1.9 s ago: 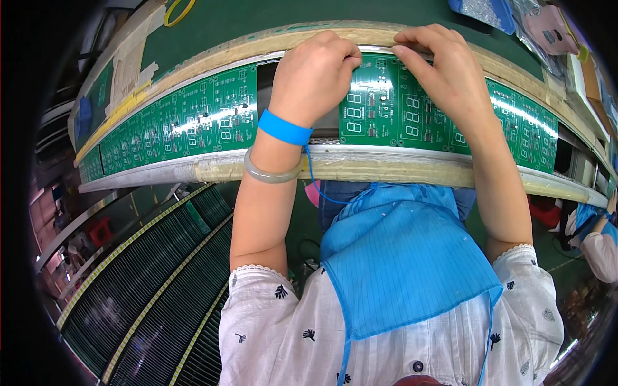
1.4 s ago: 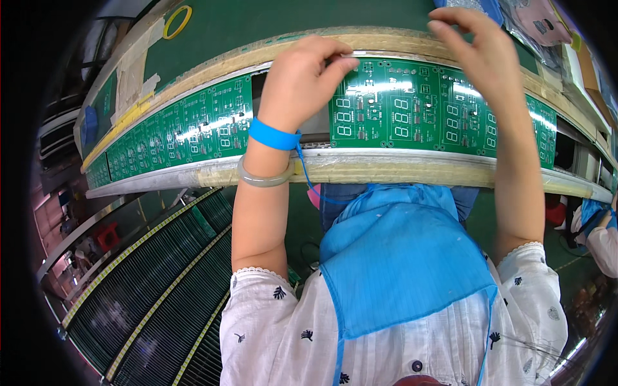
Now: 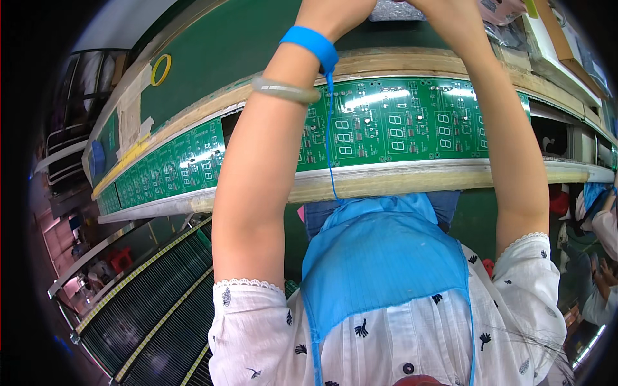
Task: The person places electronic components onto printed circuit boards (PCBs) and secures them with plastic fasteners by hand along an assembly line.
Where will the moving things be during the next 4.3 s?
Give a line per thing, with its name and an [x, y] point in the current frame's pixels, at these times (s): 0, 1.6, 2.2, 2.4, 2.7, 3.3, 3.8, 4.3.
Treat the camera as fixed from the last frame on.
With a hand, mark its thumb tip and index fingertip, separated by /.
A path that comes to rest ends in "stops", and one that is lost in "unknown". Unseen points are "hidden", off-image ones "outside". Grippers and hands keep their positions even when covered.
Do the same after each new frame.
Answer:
left hand: outside [256, 89]/[260, 80] [255, 91]/[257, 83] [257, 91]/[260, 83] [259, 92]/[261, 83] [279, 103]/[281, 92] stops
right hand: outside [287, 89]/[275, 68] [294, 97]/[274, 76] [293, 97]/[273, 77] [294, 98]/[273, 81] [306, 84]/[305, 63] [312, 82]/[311, 61] [315, 81]/[312, 61]

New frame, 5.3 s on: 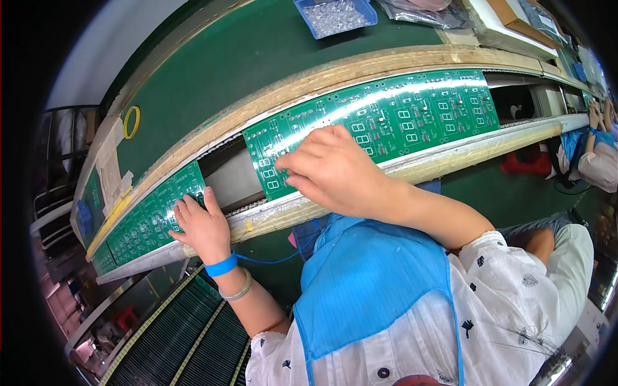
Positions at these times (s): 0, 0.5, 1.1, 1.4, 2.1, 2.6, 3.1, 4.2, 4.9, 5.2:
green circuit board panel: [169, 207] [204, 185] stops
small clear LED: hidden hidden hidden hidden [435, 23] [469, 53] [467, 76] [458, 78] hidden hidden
small clear LED: hidden hidden hidden hidden hidden hidden [431, 49] [451, 78] hidden hidden
left hand: [207, 189]/[184, 197] [248, 176]/[217, 180] [315, 16]/[311, 18] [322, 13]/[322, 14] [319, 4]/[320, 5] outside [423, 51]/[426, 44] [445, 79]/[446, 68] [462, 82]/[468, 82] [460, 83]/[465, 82]
right hand: [296, 181]/[284, 168] [363, 89]/[354, 75] [340, 13]/[342, 12] [343, 13]/[344, 13] [444, 25]/[433, 17] [478, 59]/[469, 47] [473, 78]/[471, 70] [462, 82]/[465, 74] [484, 77]/[486, 70] [484, 77]/[486, 69]

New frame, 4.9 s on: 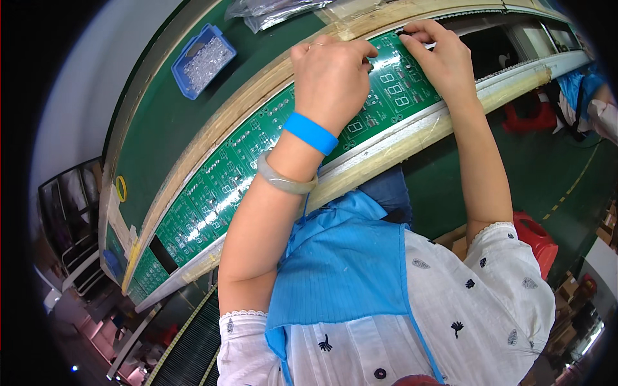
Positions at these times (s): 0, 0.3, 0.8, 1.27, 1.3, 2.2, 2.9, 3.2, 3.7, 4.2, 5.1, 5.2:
green circuit board panel: [401, 82] [401, 82] [401, 82] [401, 82] [401, 82] [359, 99] [349, 103] [435, 56] [511, 42] hidden hidden hidden
green circuit board panel: [270, 140] [270, 140] [270, 140] [270, 140] [270, 140] [233, 181] [242, 173] [294, 130] [413, 74] [479, 77] [550, 45] hidden
green circuit board panel: [188, 227] [188, 227] [188, 227] [188, 227] [188, 227] [188, 227] [188, 227] [188, 227] [188, 227] [188, 227] [194, 215] [199, 206]
left hand: [363, 62]/[372, 58] [361, 63]/[371, 58] [357, 65]/[366, 52] [360, 64]/[371, 52] [361, 64]/[371, 53] [225, 190]/[220, 183] [282, 205]/[254, 182] [341, 177]/[321, 139] [456, 125]/[436, 86] [268, 186]/[259, 161] [185, 244]/[180, 244] [190, 240]/[184, 242]
right hand: [405, 38]/[409, 27] [403, 39]/[407, 26] [406, 39]/[411, 30] [405, 39]/[409, 26] [405, 39]/[409, 27] [401, 63]/[404, 50] [301, 196]/[292, 193] [347, 175]/[344, 169] [467, 116]/[472, 105] [395, 122]/[421, 95] [478, 54]/[503, 60] [468, 54]/[490, 53]

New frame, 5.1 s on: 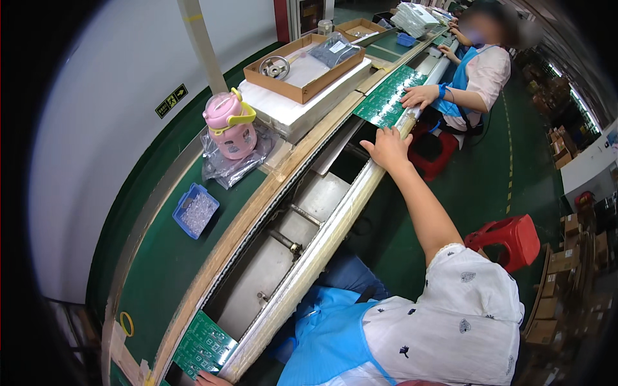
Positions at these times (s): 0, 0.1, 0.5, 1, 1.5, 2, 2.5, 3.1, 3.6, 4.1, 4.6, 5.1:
green circuit board panel: [381, 106] [381, 90] stops
green circuit board panel: [205, 347] [208, 338] [243, 287] [259, 260] [259, 266] [268, 258] stops
green circuit board panel: hidden hidden hidden outside [210, 339] [213, 332] stops
left hand: [203, 371]/[197, 374] [207, 365]/[201, 370] [258, 333]/[237, 323] outside [257, 338]/[233, 342] [212, 267]/[198, 255] [191, 210]/[194, 207] [193, 210]/[190, 205] [234, 221]/[235, 212] [254, 225]/[252, 219] [254, 229]/[252, 222] [254, 231]/[252, 224]
right hand: [361, 144]/[379, 135] [355, 149]/[368, 137] [290, 264]/[277, 254] [288, 278]/[271, 267] [289, 277]/[275, 258] [246, 207]/[241, 201] [202, 199]/[202, 198] [198, 196]/[194, 192] [245, 188]/[239, 187] [266, 199]/[261, 196] [268, 209]/[270, 204] [267, 211]/[273, 206]

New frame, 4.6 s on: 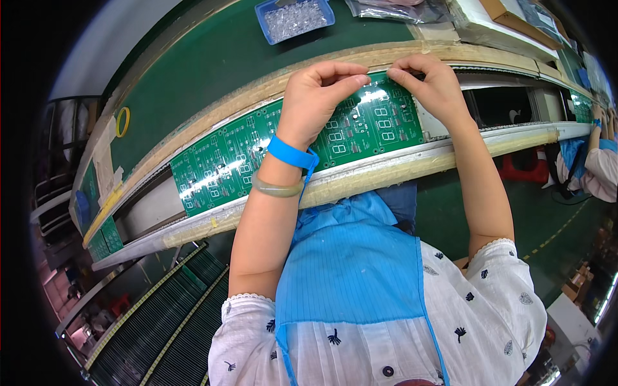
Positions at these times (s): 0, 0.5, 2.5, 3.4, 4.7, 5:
left hand: [364, 81]/[365, 71] [360, 82]/[362, 72] [372, 78]/[380, 66] [296, 22]/[295, 22] [293, 12]/[293, 11] [294, 13]/[293, 12]
right hand: [391, 72]/[393, 69] [385, 74]/[393, 73] [392, 68]/[396, 67] [309, 18]/[311, 15] [382, 44]/[374, 35] [375, 64]/[376, 61]

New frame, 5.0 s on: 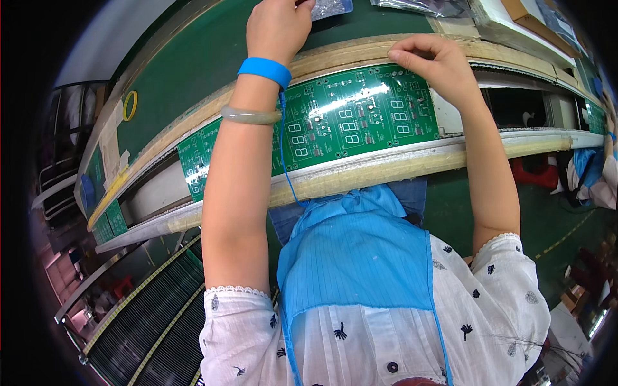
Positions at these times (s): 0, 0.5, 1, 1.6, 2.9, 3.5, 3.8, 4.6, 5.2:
left hand: outside outside [340, 28]/[346, 25] [348, 49]/[353, 36] [339, 62]/[348, 51] [335, 58]/[334, 45] [339, 62]/[335, 47] [341, 64]/[338, 51] [347, 75]/[354, 62]
right hand: [394, 55]/[394, 52] [393, 68]/[398, 64] [394, 68]/[398, 65] [390, 64]/[391, 55] [399, 46]/[388, 34] [393, 68]/[390, 61] [393, 69]/[392, 63] [387, 73]/[389, 68] [386, 74]/[388, 67]

